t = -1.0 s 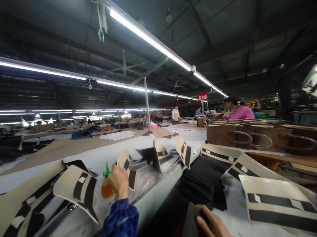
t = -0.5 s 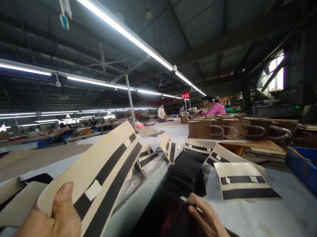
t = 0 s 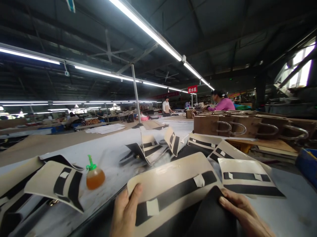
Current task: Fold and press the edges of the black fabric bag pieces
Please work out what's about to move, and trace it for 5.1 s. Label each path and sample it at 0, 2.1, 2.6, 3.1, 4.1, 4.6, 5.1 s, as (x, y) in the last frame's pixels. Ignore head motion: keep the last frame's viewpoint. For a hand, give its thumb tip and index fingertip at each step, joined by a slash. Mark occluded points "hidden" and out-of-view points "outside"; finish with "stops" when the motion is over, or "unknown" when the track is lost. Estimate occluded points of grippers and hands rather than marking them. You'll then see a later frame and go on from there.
beige panel with black stripes: (173, 194) (189, 192) (186, 192) (179, 194) (182, 199) (184, 202) (188, 197)
black fabric piece: (211, 219) (208, 225) (199, 229) (200, 227) outside (192, 233) (200, 228)
right hand: (216, 195)/(218, 203) (190, 201)/(187, 204) (189, 205)/(177, 203) (192, 204)/(174, 199) (186, 211)/(171, 207) (187, 204)/(189, 199) (184, 197)/(189, 201)

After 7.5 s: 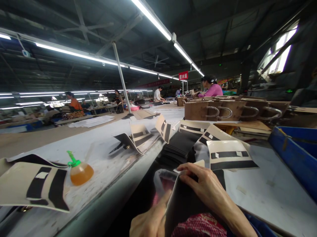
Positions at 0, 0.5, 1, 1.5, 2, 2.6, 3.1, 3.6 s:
beige panel with black stripes: (182, 176) (169, 187) (172, 180) (175, 172) (177, 176) hidden hidden (175, 167)
black fabric piece: (191, 197) (189, 199) (184, 199) (176, 189) (177, 195) (178, 205) (174, 200) (176, 192)
right hand: (182, 174)/(176, 172) (177, 171)/(173, 178) (170, 178)/(164, 182) (176, 175)/(178, 181) (178, 176)/(172, 174) (176, 175)/(171, 181) (169, 174)/(166, 180) (193, 167)/(194, 173)

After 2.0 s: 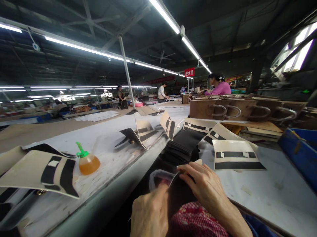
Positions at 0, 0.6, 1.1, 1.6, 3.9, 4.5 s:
beige panel with black stripes: (182, 172) hidden hidden (181, 163) (196, 174) hidden
black fabric piece: (182, 191) (183, 200) (179, 195) (182, 187) (200, 200) (201, 197)
left hand: (162, 192)/(170, 185) (162, 193)/(173, 193) (160, 180)/(168, 179) (154, 183)/(160, 178) (178, 185)/(187, 179) (190, 178)/(199, 181)
right hand: (183, 172)/(178, 170) (181, 171)/(176, 176) (175, 170)/(171, 175) (201, 164)/(201, 171) (214, 173)/(219, 185) (207, 177)/(220, 182)

